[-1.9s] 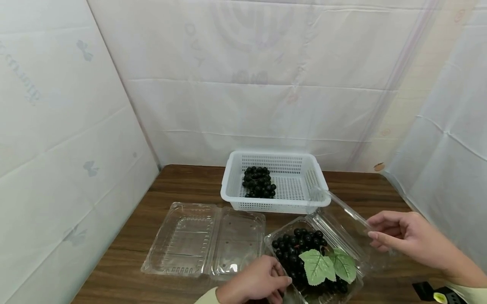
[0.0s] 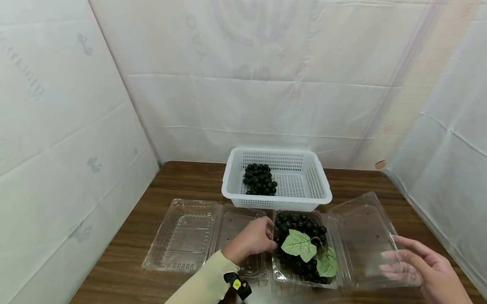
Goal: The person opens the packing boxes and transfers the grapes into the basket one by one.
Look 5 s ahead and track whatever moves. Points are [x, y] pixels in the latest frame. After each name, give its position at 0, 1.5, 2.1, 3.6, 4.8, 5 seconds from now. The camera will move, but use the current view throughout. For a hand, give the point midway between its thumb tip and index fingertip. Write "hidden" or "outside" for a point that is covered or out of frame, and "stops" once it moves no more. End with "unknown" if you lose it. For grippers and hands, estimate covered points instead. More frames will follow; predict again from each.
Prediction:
right hand: [392, 247] [374, 264] [373, 246] [299, 227] [292, 227] [292, 227]

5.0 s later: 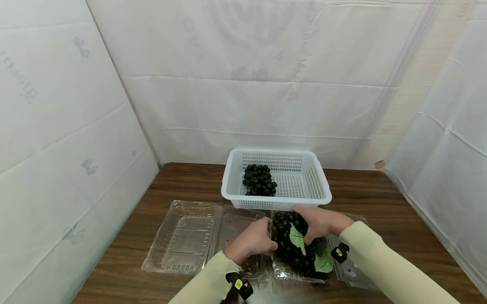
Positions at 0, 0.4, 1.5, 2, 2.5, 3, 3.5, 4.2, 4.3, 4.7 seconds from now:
dark grape bunch with two green leaves: [299, 243] [299, 242] [297, 243] [296, 242] [296, 240] [297, 238] [300, 234] [303, 220] [303, 217] [306, 205]
right hand: [292, 228] [291, 227] [290, 225] [290, 224] [291, 222] [293, 220] [289, 214] [296, 209] [296, 207] [303, 198]

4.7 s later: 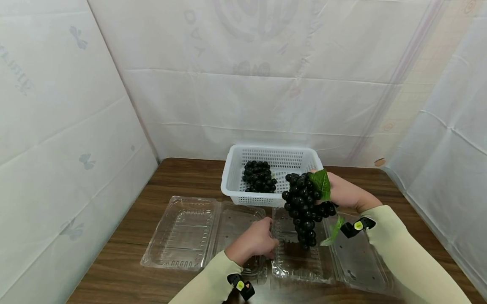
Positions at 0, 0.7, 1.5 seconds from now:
dark grape bunch with two green leaves: [307, 203] [306, 185] [301, 164]
right hand: [304, 195] [304, 179] [301, 156]

